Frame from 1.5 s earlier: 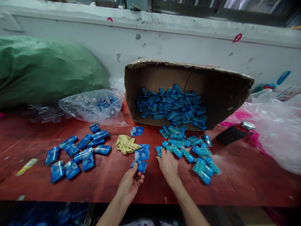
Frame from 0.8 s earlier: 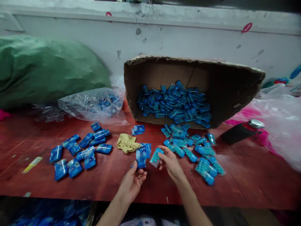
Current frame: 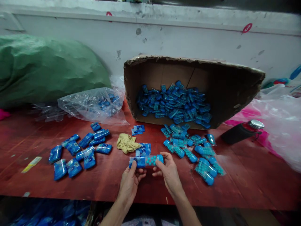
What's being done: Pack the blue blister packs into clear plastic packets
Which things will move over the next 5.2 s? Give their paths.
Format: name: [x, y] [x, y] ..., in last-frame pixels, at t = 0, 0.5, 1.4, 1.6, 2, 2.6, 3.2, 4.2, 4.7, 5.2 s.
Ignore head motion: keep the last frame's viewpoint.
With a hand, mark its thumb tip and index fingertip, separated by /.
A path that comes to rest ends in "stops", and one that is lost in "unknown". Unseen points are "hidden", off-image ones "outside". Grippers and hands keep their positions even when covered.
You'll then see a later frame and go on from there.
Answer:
blue printed plastic sleeve: [137, 162] [138, 164] [140, 162] [140, 163] [145, 169] [145, 167] [146, 168] stops
blue blister pack: [154, 161] [153, 163] [149, 165] [144, 166] [146, 171] stops
left hand: [137, 161]/[138, 165] [138, 162]/[140, 166] [139, 160]/[141, 161] [141, 160]/[142, 162] [143, 165]/[148, 163] [148, 168]/[152, 166] [145, 167]/[151, 164] [150, 167]/[154, 165] [150, 170]/[154, 168] [150, 172]/[155, 169]
right hand: [157, 159]/[161, 154] [154, 165]/[160, 162] [150, 169]/[153, 166] [147, 172]/[147, 169] [148, 181]/[149, 155] [151, 174]/[150, 156] [150, 179]/[151, 155] [150, 176]/[149, 160] [150, 175]/[150, 158] [151, 180]/[148, 161]

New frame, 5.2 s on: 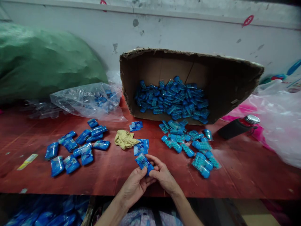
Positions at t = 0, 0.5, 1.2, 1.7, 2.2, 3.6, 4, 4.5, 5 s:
blue printed plastic sleeve: [144, 164] [120, 156] [78, 138] stops
blue blister pack: [144, 164] [120, 156] [78, 138] stops
left hand: [147, 166]/[153, 164] [126, 158]/[128, 159] [88, 147]/[99, 142] [128, 144]/[124, 137] [138, 153]/[138, 151] [137, 154]/[132, 147] [141, 153]/[140, 154] [142, 148]/[140, 141] [142, 162]/[141, 155]
right hand: [148, 174]/[146, 156] [140, 171]/[138, 157] [129, 148]/[131, 138] [142, 150]/[140, 145] [143, 156]/[140, 150] [147, 144]/[144, 148] [144, 148]/[142, 152] [158, 142]/[154, 145] [142, 144]/[141, 147]

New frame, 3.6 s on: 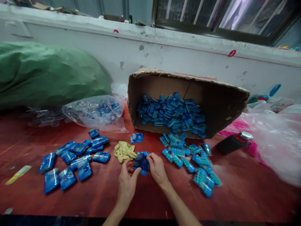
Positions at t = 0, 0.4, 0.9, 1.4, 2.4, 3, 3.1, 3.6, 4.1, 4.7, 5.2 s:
blue printed plastic sleeve: [141, 163] [140, 166] [146, 162] [138, 162] [144, 175] [145, 179] [145, 179] [141, 177] stops
blue blister pack: hidden hidden hidden hidden hidden hidden [208, 178] [178, 167] [173, 171] stops
left hand: [139, 167]/[133, 159] [143, 167]/[142, 167] [144, 161]/[141, 153] [143, 176]/[143, 169] [148, 173]/[144, 171] [148, 174]/[145, 177] [147, 174]/[144, 179] [141, 174]/[140, 182] [139, 173]/[140, 180] [137, 171]/[140, 180] [137, 171]/[140, 180]
right hand: [149, 157]/[146, 161] [146, 161]/[144, 165] [160, 155]/[156, 158] [144, 156]/[142, 160] [151, 176]/[152, 180] [185, 175]/[183, 168] [202, 174]/[204, 168] [173, 169]/[178, 160] [147, 180]/[148, 167] [142, 185]/[143, 167] [143, 182]/[143, 169]

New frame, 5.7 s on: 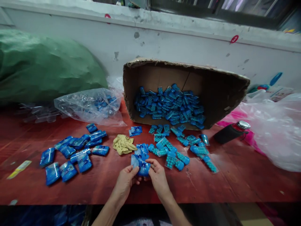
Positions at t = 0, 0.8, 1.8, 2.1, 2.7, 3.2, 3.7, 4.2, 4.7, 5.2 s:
blue printed plastic sleeve: [141, 166] [138, 163] [139, 163] [140, 166] [138, 165] [141, 172] [143, 173] [141, 169] [139, 167] [86, 147]
blue blister pack: [162, 143] [159, 142] [149, 165] [144, 169] [141, 168] [142, 175] [144, 176] [143, 172] [139, 167] [86, 147]
left hand: [140, 166]/[141, 170] [134, 165]/[134, 169] [137, 161]/[138, 165] [139, 163]/[140, 166] [138, 164]/[141, 164] [141, 174]/[147, 168] [144, 174]/[148, 170] [144, 172]/[148, 173] [140, 170]/[144, 170] [128, 146]/[124, 138]
right hand: [145, 167]/[144, 163] [158, 146]/[156, 138] [150, 171]/[152, 163] [146, 176]/[146, 166] [145, 178]/[145, 166] [142, 196]/[145, 159] [144, 192]/[143, 160] [146, 183]/[144, 160] [143, 182]/[142, 160] [147, 168]/[144, 162]

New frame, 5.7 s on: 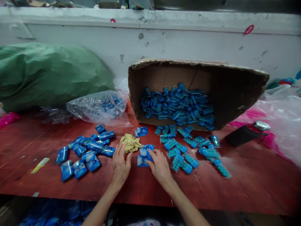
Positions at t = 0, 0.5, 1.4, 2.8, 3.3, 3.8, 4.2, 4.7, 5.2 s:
blue printed plastic sleeve: [143, 161] [143, 161] [145, 158] [152, 164] [148, 162] [146, 161] [143, 161] stops
blue blister pack: [177, 163] [177, 163] [177, 163] [177, 163] [172, 165] [161, 159] [156, 164] [154, 166] [154, 167]
left hand: [130, 151]/[126, 142] [128, 146]/[129, 140] [140, 162]/[135, 156] [153, 161]/[153, 164] [145, 162]/[145, 167] [143, 162]/[144, 166] [142, 161]/[143, 165] [142, 159]/[142, 161] [141, 159]/[141, 161]
right hand: [148, 160]/[147, 149] [134, 148]/[132, 146] [149, 158]/[147, 156] [154, 158]/[154, 165] [175, 159]/[176, 155] [166, 157]/[166, 153] [158, 165]/[160, 162] [157, 167]/[159, 165] [157, 167]/[158, 165]

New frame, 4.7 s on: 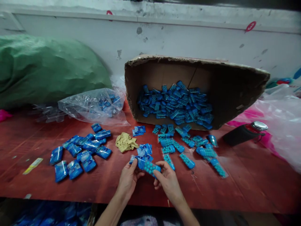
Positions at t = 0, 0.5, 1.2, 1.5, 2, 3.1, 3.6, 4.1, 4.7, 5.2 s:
blue printed plastic sleeve: [138, 163] [138, 163] [141, 163] [143, 166] [148, 172] [104, 144] stops
blue blister pack: [151, 168] [151, 169] [151, 169] [149, 170] [148, 174] [104, 144] stops
left hand: [138, 159]/[139, 162] [137, 159]/[138, 161] [140, 161]/[140, 163] [143, 162]/[144, 163] [144, 169]/[150, 162] [98, 149]/[110, 144] [137, 157]/[133, 154] [146, 161]/[145, 163] [148, 162]/[147, 162] [145, 163]/[144, 166]
right hand: [154, 168]/[156, 165] [154, 168]/[155, 166] [153, 170]/[154, 167] [150, 174]/[150, 167] [149, 183]/[152, 158] [153, 167]/[150, 159] [149, 159]/[148, 159] [147, 161]/[147, 159] [147, 162]/[149, 165] [157, 160]/[157, 160]

